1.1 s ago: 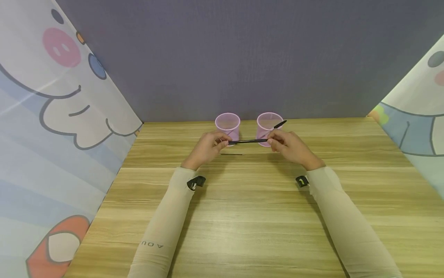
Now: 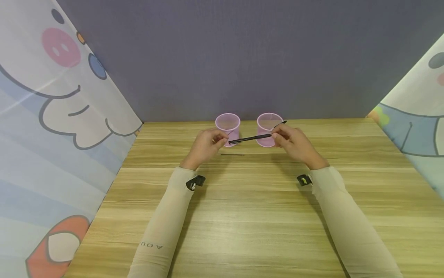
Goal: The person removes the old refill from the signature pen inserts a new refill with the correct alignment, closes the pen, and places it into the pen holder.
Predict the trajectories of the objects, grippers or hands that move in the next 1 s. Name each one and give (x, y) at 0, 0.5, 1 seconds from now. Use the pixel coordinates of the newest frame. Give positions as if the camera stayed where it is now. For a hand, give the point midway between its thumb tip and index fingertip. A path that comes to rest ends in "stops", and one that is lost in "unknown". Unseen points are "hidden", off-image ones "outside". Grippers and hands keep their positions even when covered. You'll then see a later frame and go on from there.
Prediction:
black signature pen: (250, 138) (267, 123) (282, 118)
left hand: (227, 140) (216, 134) (213, 133)
right hand: (275, 136) (293, 122) (306, 115)

